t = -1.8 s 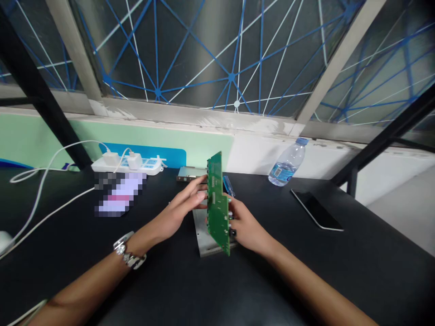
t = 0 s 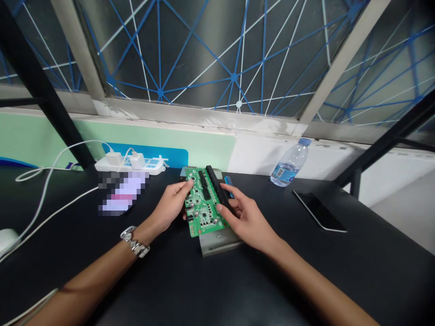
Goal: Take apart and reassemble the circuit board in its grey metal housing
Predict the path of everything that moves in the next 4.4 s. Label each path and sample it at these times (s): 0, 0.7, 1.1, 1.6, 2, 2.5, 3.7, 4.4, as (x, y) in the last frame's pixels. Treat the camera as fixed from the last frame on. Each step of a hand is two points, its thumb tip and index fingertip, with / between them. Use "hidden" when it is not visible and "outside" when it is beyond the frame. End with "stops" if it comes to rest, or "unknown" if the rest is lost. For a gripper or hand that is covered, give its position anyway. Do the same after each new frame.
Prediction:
green circuit board: (205, 200) (208, 217) (208, 222) (209, 222) (209, 223) (211, 221) (215, 219) (203, 217)
grey metal housing tray: (217, 229) (217, 229) (217, 229) (217, 229) (217, 229) (214, 222) (216, 220) (204, 218)
left hand: (197, 181)/(195, 195) (203, 201)/(195, 188) (203, 208)/(196, 189) (205, 207)/(202, 204) (194, 192)/(199, 192) (193, 189)/(201, 190) (191, 188)/(200, 190) (174, 201)/(177, 201)
right hand: (219, 207)/(220, 186) (225, 216)/(221, 196) (227, 223)/(222, 200) (228, 223)/(222, 208) (230, 224)/(223, 210) (232, 223)/(224, 212) (235, 222)/(233, 209) (223, 232)/(219, 208)

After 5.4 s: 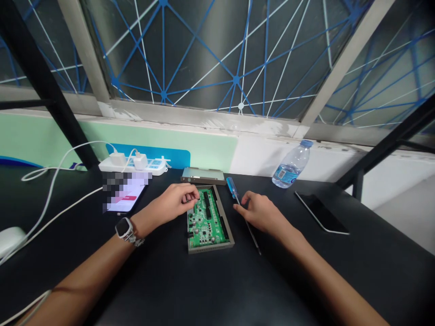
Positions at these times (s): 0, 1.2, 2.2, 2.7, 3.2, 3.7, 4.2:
green circuit board: (208, 219) (208, 219) (208, 219) (208, 219) (214, 223) (216, 226) (216, 226)
grey metal housing tray: (209, 219) (209, 219) (209, 219) (209, 219) (215, 224) (217, 227) (218, 227)
blue-handled screwdriver: (233, 191) (272, 174) (270, 170) (204, 126) (210, 140) (207, 145) (207, 147)
left hand: (195, 200)/(198, 203) (203, 207)/(209, 201) (204, 203)/(210, 198) (198, 184)/(199, 184) (195, 189)/(202, 191) (196, 191)/(204, 192) (201, 190)/(205, 188)
right hand: (237, 206)/(243, 206) (241, 186)/(240, 188) (240, 183)/(236, 186) (198, 150)/(199, 156) (203, 161)/(204, 167) (201, 166)/(201, 171) (199, 168)/(203, 173)

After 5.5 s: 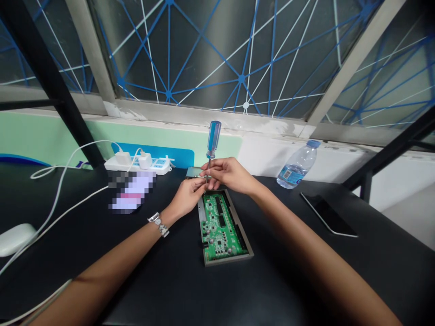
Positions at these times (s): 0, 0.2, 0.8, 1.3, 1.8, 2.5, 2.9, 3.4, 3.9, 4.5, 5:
left hand: (210, 184)/(211, 191) (212, 185)/(211, 181) (210, 184)/(213, 186) (212, 186)/(213, 184) (211, 184)/(209, 184) (213, 186)/(212, 181) (210, 184)/(210, 184) (208, 184)/(213, 187) (208, 183)/(212, 184) (208, 184)/(215, 182) (208, 184)/(214, 186)
right hand: (205, 173)/(202, 173) (204, 172)/(205, 174) (202, 172)/(206, 171) (203, 173)/(202, 173) (201, 170)/(208, 173) (205, 171)/(208, 172) (203, 172)/(205, 168) (204, 170)/(210, 174) (207, 159)/(208, 158) (208, 160)/(217, 157) (208, 159)/(211, 156)

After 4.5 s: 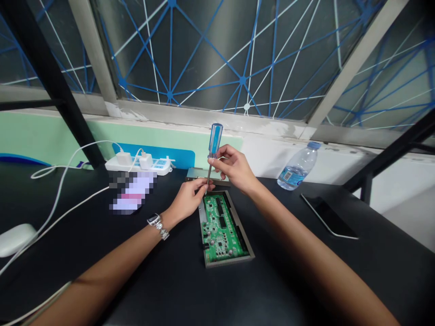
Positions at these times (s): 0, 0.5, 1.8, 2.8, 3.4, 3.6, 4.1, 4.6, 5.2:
green circuit board: (222, 227) (222, 227) (222, 227) (222, 227) (212, 227) stops
grey metal housing tray: (224, 228) (224, 228) (224, 228) (224, 228) (214, 228) stops
blue-handled screwdriver: (213, 148) (214, 148) (214, 148) (214, 147) (212, 149) (212, 150) (223, 144) (225, 147) (221, 151)
left hand: (209, 185)/(216, 183) (209, 185)/(215, 187) (202, 191)/(208, 194) (202, 193)/(207, 195) (192, 191)/(198, 194) (191, 192)/(194, 192) (179, 204)/(179, 205) (190, 206)/(191, 205) (193, 209)/(193, 205)
right hand: (209, 161)/(218, 158) (209, 161)/(212, 157) (210, 162)/(217, 158) (210, 159)/(218, 158) (207, 160)/(209, 160) (207, 160)/(210, 160) (214, 153)/(216, 153) (216, 152)/(220, 155) (213, 157)/(216, 160)

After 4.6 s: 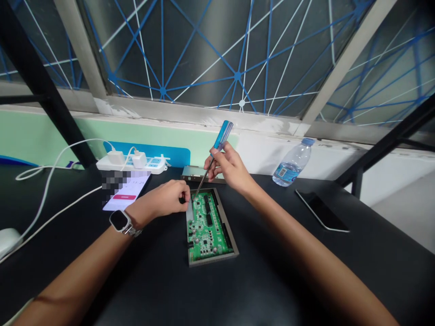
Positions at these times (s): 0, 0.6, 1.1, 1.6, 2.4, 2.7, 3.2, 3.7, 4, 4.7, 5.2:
blue-handled screwdriver: (220, 144) (216, 148) (224, 143) (229, 140) (226, 141) (226, 137) (231, 137) (227, 143) (227, 143) (225, 144) (223, 145)
left hand: (185, 205)/(186, 203) (188, 208)/(188, 204) (195, 206)/(191, 202) (198, 201)/(197, 199) (197, 202)/(195, 203) (202, 198)/(200, 201) (214, 191)/(212, 193) (213, 191)/(212, 192) (213, 191)/(212, 193) (222, 182)/(217, 182) (219, 180)/(222, 185)
right hand: (210, 149)/(215, 152) (207, 154)/(211, 157) (214, 148)/(219, 150) (218, 147)/(222, 148) (216, 148)/(219, 151) (215, 147)/(218, 146) (218, 147)/(224, 141) (216, 151)/(220, 147) (215, 152)/(219, 146) (214, 153)/(219, 147) (212, 166)/(216, 160)

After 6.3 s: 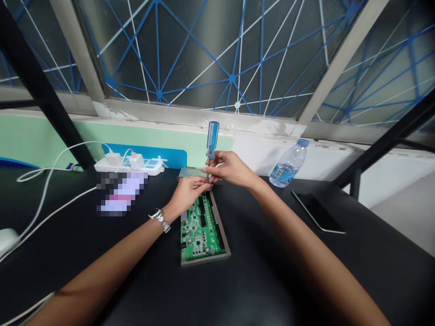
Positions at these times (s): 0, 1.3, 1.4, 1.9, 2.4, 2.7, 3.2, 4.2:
left hand: (212, 185)/(213, 184) (212, 183)/(213, 183) (211, 183)/(214, 185) (214, 185)/(210, 183) (213, 184)/(214, 185) (210, 184)/(215, 185) (211, 184)/(214, 185) (201, 188)/(203, 192)
right hand: (202, 171)/(208, 167) (204, 172)/(204, 167) (205, 172)/(203, 167) (206, 172)/(210, 172) (207, 173)/(207, 171) (205, 173)/(211, 173) (208, 164)/(211, 158) (209, 162)/(218, 157)

